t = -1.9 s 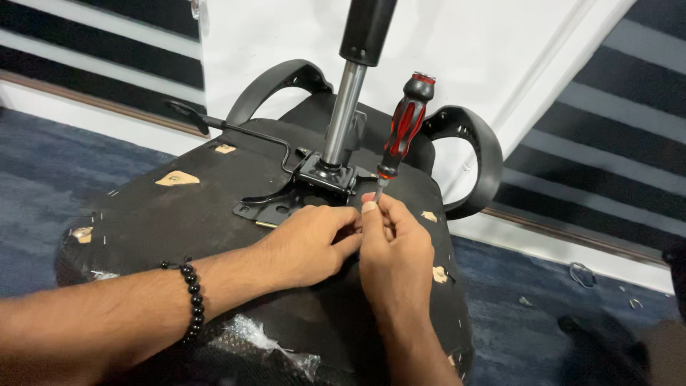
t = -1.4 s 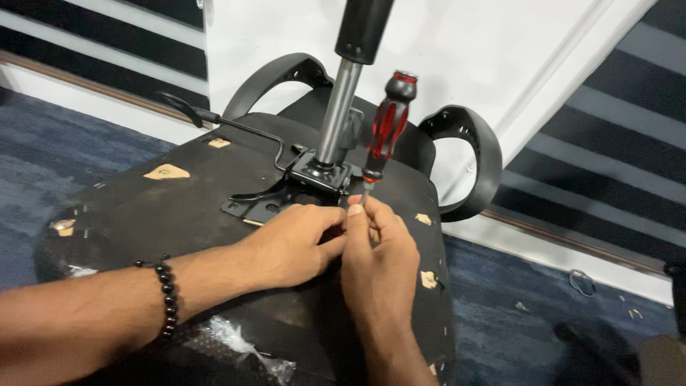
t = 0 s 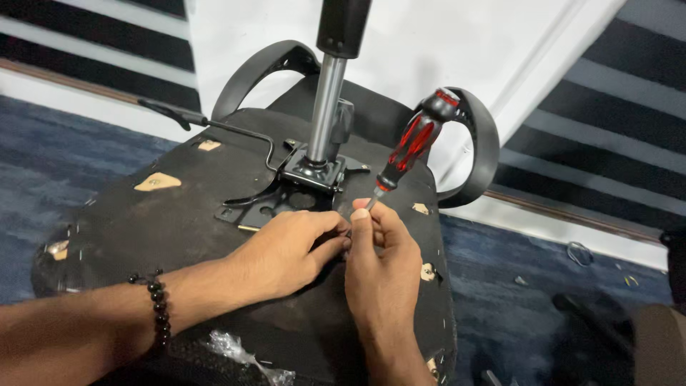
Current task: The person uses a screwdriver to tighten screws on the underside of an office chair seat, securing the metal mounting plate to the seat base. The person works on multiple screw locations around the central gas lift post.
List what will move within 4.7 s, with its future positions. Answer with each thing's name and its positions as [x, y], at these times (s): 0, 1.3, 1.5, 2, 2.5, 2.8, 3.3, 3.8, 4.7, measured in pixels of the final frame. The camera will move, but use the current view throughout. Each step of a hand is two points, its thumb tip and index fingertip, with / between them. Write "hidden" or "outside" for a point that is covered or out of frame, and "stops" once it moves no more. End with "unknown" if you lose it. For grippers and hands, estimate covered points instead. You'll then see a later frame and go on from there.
red and black screwdriver: [405, 157] [421, 171] [413, 164] [383, 157] [383, 158] [383, 156] [379, 161] [380, 161] [368, 163]
left hand: [344, 245]/[344, 240] [346, 250]/[348, 244] [351, 253]/[343, 249] [343, 254]/[343, 246] [343, 256]/[333, 253] [341, 255]/[339, 248] [342, 253]/[344, 247] [343, 255]/[342, 251] [345, 253]/[333, 259]
right hand: [359, 212]/[356, 204] [368, 221]/[365, 217] [365, 223]/[363, 216] [354, 223]/[354, 211] [349, 221]/[351, 213] [352, 223]/[351, 213] [350, 226]/[351, 214] [352, 228]/[349, 216] [348, 229]/[348, 222]

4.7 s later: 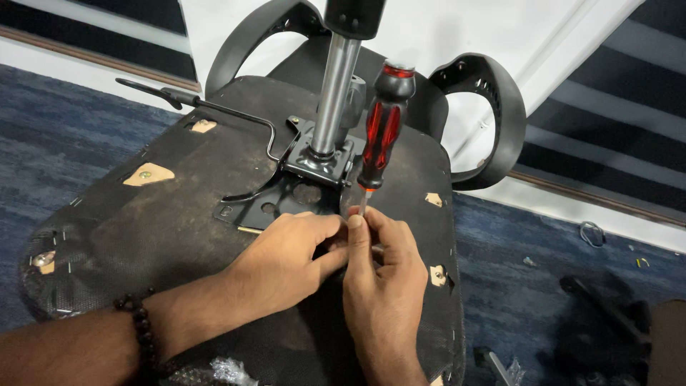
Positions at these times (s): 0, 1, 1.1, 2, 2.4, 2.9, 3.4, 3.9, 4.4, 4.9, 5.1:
red and black screwdriver: [379, 148] [411, 154] [397, 146] [393, 159] [378, 159] [370, 166] [362, 151] [384, 163] [393, 153] [409, 162] [408, 164]
left hand: [353, 248]/[338, 252] [351, 250]/[352, 242] [351, 247]/[350, 240] [351, 250]/[347, 251] [356, 249]/[339, 264] [356, 260]/[353, 257] [358, 246]/[353, 249] [361, 252]/[352, 254] [358, 255]/[353, 253] [355, 251]/[349, 247] [346, 253]/[350, 248]
right hand: [356, 222]/[355, 213] [367, 217]/[365, 209] [359, 217]/[359, 208] [352, 220]/[361, 226] [417, 97]/[399, 91] [378, 32]/[361, 105] [379, 54]/[359, 80] [409, 50]/[394, 76] [439, 72]/[391, 95] [499, 74]/[425, 92] [496, 74]/[430, 90]

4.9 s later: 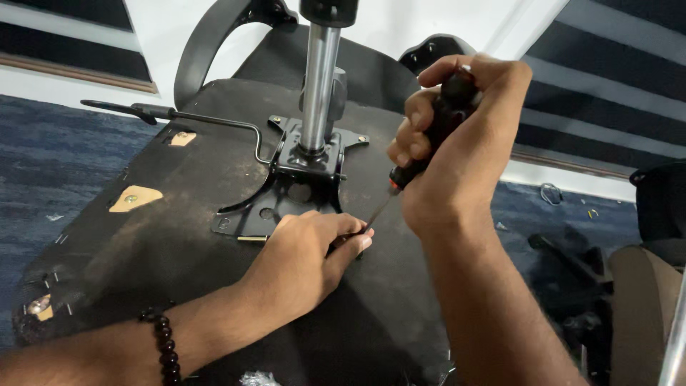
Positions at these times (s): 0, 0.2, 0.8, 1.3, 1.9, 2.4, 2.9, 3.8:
red and black screwdriver: [421, 150] [419, 152] [412, 146] [393, 147] [375, 138] [389, 147] [396, 147] [403, 152]
right hand: [504, 60]/[432, 82] [499, 61]/[434, 79] [471, 52]/[421, 74] [443, 49]/[392, 79] [408, 52]/[373, 86] [443, 49]/[395, 77] [450, 60]/[402, 82] [451, 71]/[403, 96]

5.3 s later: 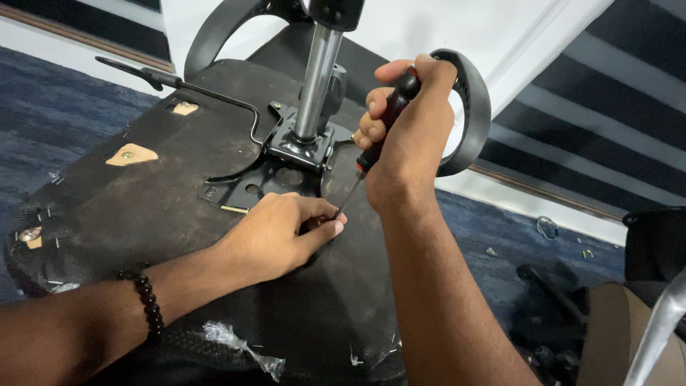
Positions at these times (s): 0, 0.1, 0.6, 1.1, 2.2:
red and black screwdriver: [382, 135] [382, 136] [356, 133] [369, 143] [366, 145]
right hand: [428, 63]/[388, 78] [428, 63]/[389, 78] [359, 44]/[372, 71] [369, 42]/[368, 77] [368, 55]/[363, 76]

